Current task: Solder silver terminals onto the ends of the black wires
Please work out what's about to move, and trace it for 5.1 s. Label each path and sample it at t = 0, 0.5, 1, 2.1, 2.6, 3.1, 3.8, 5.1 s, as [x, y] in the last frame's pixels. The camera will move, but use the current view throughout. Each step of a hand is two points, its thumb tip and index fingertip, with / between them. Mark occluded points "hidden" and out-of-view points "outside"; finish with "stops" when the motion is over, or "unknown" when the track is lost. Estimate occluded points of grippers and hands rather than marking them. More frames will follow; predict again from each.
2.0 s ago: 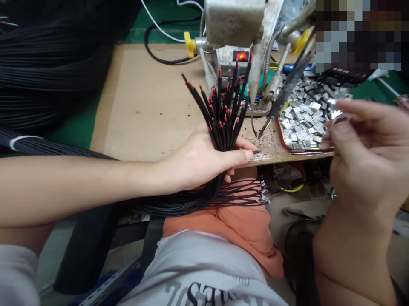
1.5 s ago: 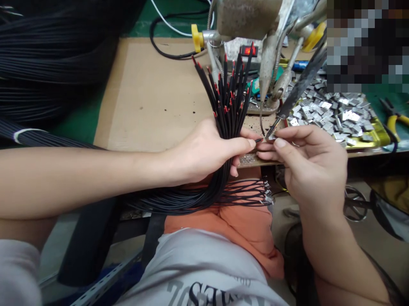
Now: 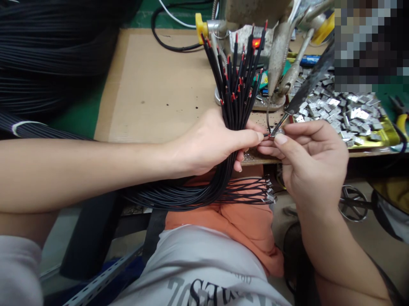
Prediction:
bundle of black wires with red tips: [235, 128] [235, 131] [235, 130] [235, 151] [246, 175] [243, 168] [238, 157] [234, 154]
small silver terminal: [273, 137] [271, 139] [271, 139] [273, 154] hidden hidden hidden hidden
left hand: [260, 139]/[267, 137] [257, 145]/[265, 139] [259, 142]/[265, 139] [266, 158]/[268, 161] [284, 197]/[272, 197] unknown
right hand: [272, 134]/[286, 131] [269, 138]/[285, 137] [267, 139]/[286, 139] [273, 153]/[289, 148] [282, 150]/[289, 142] [272, 154]/[290, 152] [275, 193]/[286, 200] [267, 165]/[275, 161]

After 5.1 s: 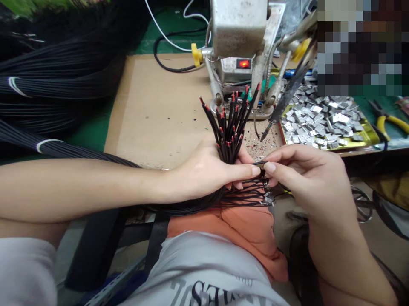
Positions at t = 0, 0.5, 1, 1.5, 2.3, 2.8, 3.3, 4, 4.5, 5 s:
bundle of black wires with red tips: [228, 159] [228, 157] [227, 156] [228, 160] [227, 150] [228, 149] [227, 141] [227, 137] stops
small silver terminal: hidden hidden hidden hidden hidden [293, 134] [283, 139] [261, 144] stops
left hand: [262, 172]/[252, 174] [261, 172]/[251, 172] [259, 174]/[250, 175] [263, 177]/[253, 173] [258, 163]/[253, 158] [259, 159]/[257, 153] [256, 151]/[257, 145] [256, 148]/[257, 144] stops
right hand: [259, 168]/[264, 163] [271, 164]/[267, 153] [280, 160]/[271, 159] [253, 172]/[264, 168] [290, 136]/[289, 131] [293, 137]/[294, 136] [281, 136]/[285, 135] [260, 142]/[272, 138] stops

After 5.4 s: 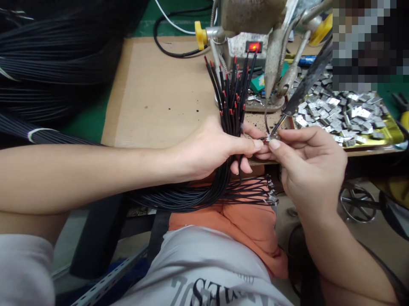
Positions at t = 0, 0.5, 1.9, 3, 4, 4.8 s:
bundle of black wires with red tips: [232, 133] [234, 134] [234, 136] [239, 153] [240, 163] [236, 165]
left hand: [262, 147]/[264, 140] [270, 147]/[265, 139] [274, 149]/[267, 143] [280, 177]/[272, 172] [288, 176]/[266, 172] [277, 181]/[261, 181]
right hand: [266, 139]/[281, 137] [266, 139]/[281, 138] [267, 140]/[282, 140] [277, 165]/[277, 168] [275, 158]/[278, 162] [275, 167]/[278, 180]

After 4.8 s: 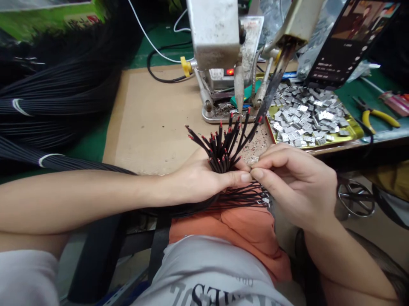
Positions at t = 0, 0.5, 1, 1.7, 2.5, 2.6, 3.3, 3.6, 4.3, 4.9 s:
bundle of black wires with red tips: [222, 169] [220, 166] [221, 164] [222, 162] [215, 146] [215, 144] [218, 142] [217, 140] [218, 140] [218, 144]
small silver terminal: hidden hidden hidden [320, 105] [257, 144] [255, 144] [252, 144] [253, 143] [254, 141] [252, 144]
left hand: [257, 180]/[245, 181] [255, 175]/[247, 174] [259, 176]/[246, 170] [254, 173]/[251, 166] [245, 154]/[249, 147] [242, 153]/[247, 147] [241, 150]/[246, 145] [242, 149]/[245, 144] [243, 148]/[245, 145] [242, 155]/[245, 147]
right hand: [253, 168]/[256, 178] [260, 167]/[262, 176] [292, 131]/[287, 138] [322, 110]/[318, 102] [254, 143]/[264, 137] [252, 142]/[263, 140] [247, 143]/[258, 136] [250, 143]/[259, 136] [250, 142]/[259, 136] [247, 145]/[259, 141]

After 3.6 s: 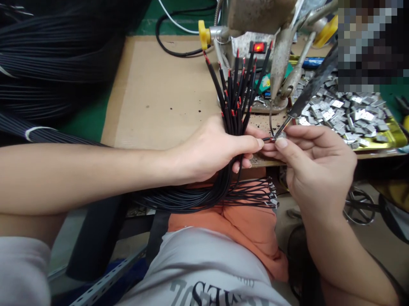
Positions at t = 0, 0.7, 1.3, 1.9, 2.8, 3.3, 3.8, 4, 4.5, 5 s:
bundle of black wires with red tips: [235, 132] [236, 132] [236, 136] [236, 135] [237, 136] [237, 137] [236, 136] [237, 136] [237, 143] [246, 160]
left hand: [263, 145]/[268, 140] [264, 145]/[268, 141] [262, 152]/[269, 143] [266, 151]/[270, 143] [266, 151]/[271, 142] [266, 149]/[270, 143] [268, 150]/[271, 144] [268, 150]/[270, 144] [274, 156]/[275, 151] [289, 178]/[268, 179]
right hand: [274, 139]/[285, 132] [273, 138]/[285, 132] [269, 141]/[286, 138] [269, 142]/[284, 139] [272, 143]/[287, 142] [271, 144]/[285, 140] [270, 143]/[283, 140] [270, 143]/[283, 142] [270, 148]/[286, 145] [321, 150]/[321, 150]

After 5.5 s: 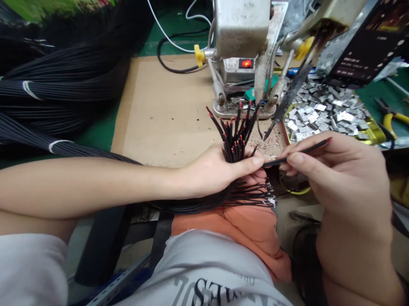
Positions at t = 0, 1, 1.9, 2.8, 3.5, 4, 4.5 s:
bundle of black wires with red tips: [234, 159] [234, 159] [235, 161] [232, 151] [228, 140] stops
small silver terminal: hidden hidden hidden hidden [322, 110] [284, 137] [267, 143]
left hand: [279, 164]/[269, 173] [275, 173]/[263, 163] [269, 176]/[263, 173] [263, 163]/[263, 158] [257, 154]/[262, 150] [257, 153]/[263, 145] [257, 151]/[262, 146]
right hand: [284, 156]/[290, 157] [244, 180]/[260, 177] [266, 169]/[272, 165] [297, 126]/[295, 120] [325, 118]/[319, 114] [281, 137]/[292, 134] [264, 142]/[273, 135]

